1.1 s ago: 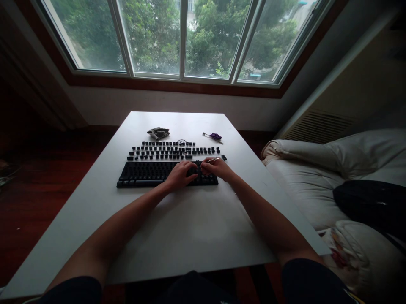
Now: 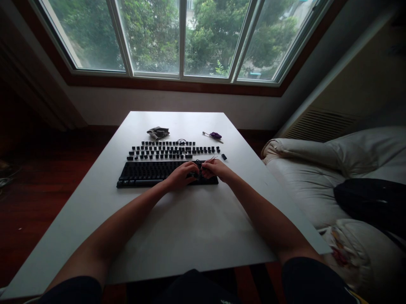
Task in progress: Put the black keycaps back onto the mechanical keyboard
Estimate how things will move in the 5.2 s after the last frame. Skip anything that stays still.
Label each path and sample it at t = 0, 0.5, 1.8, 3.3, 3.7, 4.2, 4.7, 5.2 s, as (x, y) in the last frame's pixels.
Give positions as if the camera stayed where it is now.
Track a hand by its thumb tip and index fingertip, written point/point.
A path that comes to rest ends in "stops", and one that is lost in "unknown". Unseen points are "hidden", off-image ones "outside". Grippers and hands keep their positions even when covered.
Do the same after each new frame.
red keycap puller: (204, 166) (219, 159) (218, 159) (211, 164) (211, 165) (208, 167) (211, 167) (212, 167)
small black keycap: (197, 171) (198, 155) stops
left hand: (196, 179)/(199, 175) (198, 159)/(199, 156) (196, 156)/(198, 154) (203, 173)/(204, 170) (202, 173)/(203, 170) (203, 173)/(203, 170) (206, 175)/(207, 170) (207, 174)/(208, 170)
right hand: (201, 165)/(202, 168) (220, 153)/(218, 156) (216, 154)/(215, 153) (210, 168)/(211, 166) (209, 164)/(211, 162) (208, 171)/(207, 171) (210, 171)/(209, 169) (213, 168)/(212, 167)

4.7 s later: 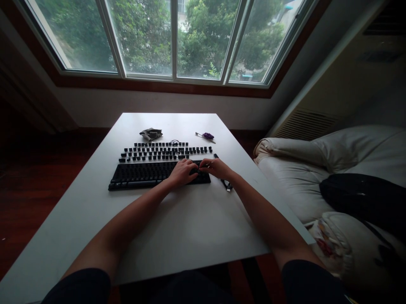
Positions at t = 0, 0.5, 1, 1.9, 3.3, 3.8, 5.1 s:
red keycap puller: (202, 166) (203, 166) (205, 164) (208, 166) (213, 164) stops
small black keycap: hidden hidden (200, 168) (192, 156) stops
left hand: (198, 174)/(198, 170) (198, 174)/(199, 170) (198, 171)/(201, 168) (192, 161)/(195, 157) (187, 156)/(190, 153) stops
right hand: (201, 170)/(200, 169) (204, 168)/(203, 166) (205, 166)/(205, 164) (208, 164)/(208, 164) (213, 161)/(213, 162) (213, 161)/(213, 162) (213, 161)/(212, 159)

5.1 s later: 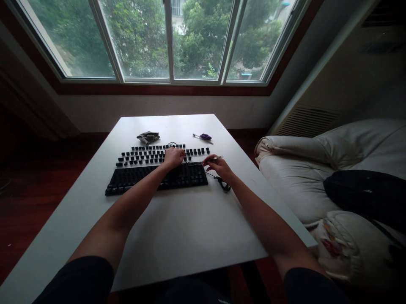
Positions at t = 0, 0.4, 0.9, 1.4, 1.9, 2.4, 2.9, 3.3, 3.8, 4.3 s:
left hand: (183, 157)/(185, 156) (192, 165)/(194, 165) (193, 172)/(196, 171) (193, 172)/(196, 171) (197, 175)/(198, 172) (197, 176)/(200, 171) (196, 174)/(197, 171) (195, 174)/(198, 167) (197, 174)/(201, 172) (194, 167)/(196, 165)
right hand: (207, 162)/(207, 160) (206, 162)/(204, 163) (203, 164)/(202, 164) (200, 169)/(198, 169) (201, 165)/(202, 166) (206, 161)/(207, 163) (202, 161)/(204, 163) (203, 160)/(206, 162) (203, 160)/(205, 163) (208, 157)/(210, 160)

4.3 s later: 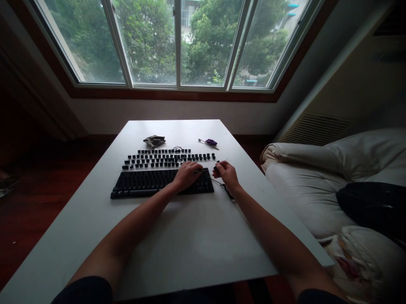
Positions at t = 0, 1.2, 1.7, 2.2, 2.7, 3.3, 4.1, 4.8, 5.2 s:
red keycap puller: (216, 171) (217, 170) (217, 170) (218, 170) (214, 169) (207, 173) (186, 171) (126, 169) (124, 169)
left hand: (201, 173)/(203, 171) (198, 164)/(199, 161) (196, 164)/(197, 161) (195, 163)/(196, 161) (194, 163)/(194, 163) (181, 182)/(185, 179) (120, 178)/(120, 176) (115, 191)/(120, 189) (117, 192)/(120, 189)
right hand: (216, 163)/(217, 166) (216, 162)/(219, 166) (217, 163)/(219, 166) (217, 163)/(219, 166) (216, 164)/(215, 164) (206, 171)/(206, 169) (184, 172)/(184, 169) (123, 170)/(126, 171) (120, 174)/(121, 166)

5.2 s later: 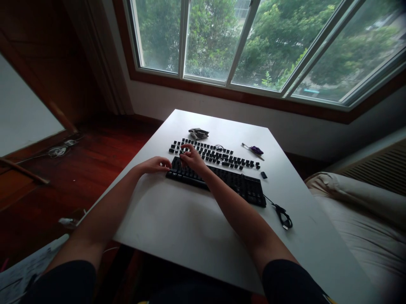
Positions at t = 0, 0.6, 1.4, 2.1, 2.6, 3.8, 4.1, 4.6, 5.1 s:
red keycap puller: (183, 153) (181, 160) (174, 162) (176, 163) (181, 162) (194, 156) (189, 158) stops
long black keycap: hidden hidden hidden hidden (174, 163) (169, 160) (169, 154) stops
left hand: (170, 170)/(171, 169) (171, 170)/(171, 169) (170, 169)/(171, 169) (171, 169)/(171, 169) (171, 168)/(171, 169) (174, 161)/(174, 158) (167, 155)/(167, 153) stops
right hand: (180, 156)/(181, 149) (180, 152)/(179, 160) (171, 162)/(173, 164) (176, 163)/(175, 166) (180, 160)/(178, 163) (194, 153)/(191, 157) (188, 157)/(187, 159) (186, 160)/(187, 158) (188, 157)/(187, 155)

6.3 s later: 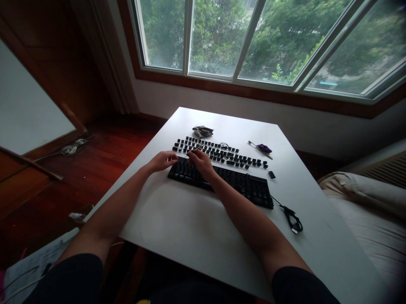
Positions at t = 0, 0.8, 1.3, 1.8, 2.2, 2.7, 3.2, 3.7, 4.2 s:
red keycap puller: (191, 155) (182, 164) (187, 163) (191, 160) (191, 159) (193, 157) (194, 157) (194, 158) (193, 163)
black keycap: hidden hidden hidden hidden (188, 161) (189, 160) (187, 159) (186, 160) (174, 149)
left hand: (177, 162)/(178, 162) (179, 170)/(178, 170) (179, 173)/(182, 170) (185, 167)/(186, 164) (186, 165)/(186, 162) (187, 163)/(186, 160) (185, 163)/(189, 157) (187, 164)/(188, 160) (175, 152)/(176, 146)
right hand: (188, 153)/(188, 155) (179, 167)/(179, 168) (186, 160)/(186, 161) (193, 155)/(192, 156) (193, 154)/(193, 155) (193, 154)/(193, 155) (195, 152)/(196, 155) (195, 152)/(197, 155) (194, 154)/(195, 157)

